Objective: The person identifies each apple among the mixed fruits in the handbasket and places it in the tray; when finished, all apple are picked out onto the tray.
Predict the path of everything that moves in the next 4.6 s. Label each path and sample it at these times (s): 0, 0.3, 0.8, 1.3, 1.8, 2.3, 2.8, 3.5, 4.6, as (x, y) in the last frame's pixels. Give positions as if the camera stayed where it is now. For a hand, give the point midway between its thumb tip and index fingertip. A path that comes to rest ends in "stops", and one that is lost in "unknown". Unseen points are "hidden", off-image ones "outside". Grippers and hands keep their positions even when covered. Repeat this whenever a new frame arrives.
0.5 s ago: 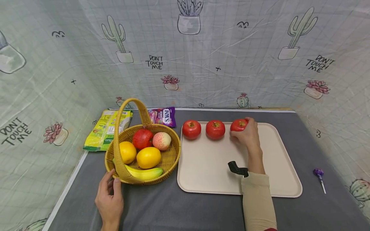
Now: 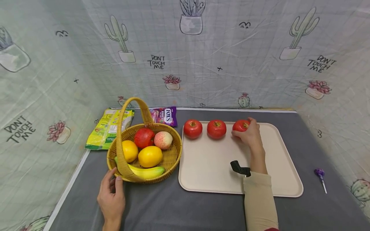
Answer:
right hand: (242, 124) (243, 122) (242, 113) (232, 102) (213, 98) (188, 102) (164, 112) (145, 130) (138, 138)

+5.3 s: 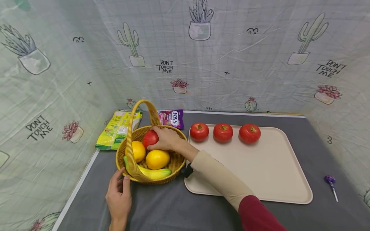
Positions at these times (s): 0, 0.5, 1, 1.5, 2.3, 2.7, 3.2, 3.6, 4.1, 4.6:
red apple: (151, 139) (150, 137) (153, 132) (160, 131) (185, 133) (203, 134) (228, 130) (256, 121) (279, 122) (280, 131)
right hand: (147, 138) (145, 138) (150, 133) (155, 133) (181, 132) (199, 135) (226, 127) (255, 119) (279, 118) (281, 128)

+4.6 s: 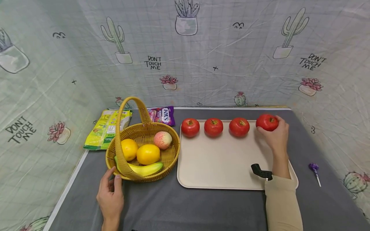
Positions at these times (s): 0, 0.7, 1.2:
left hand: (113, 171) (113, 171) (103, 168)

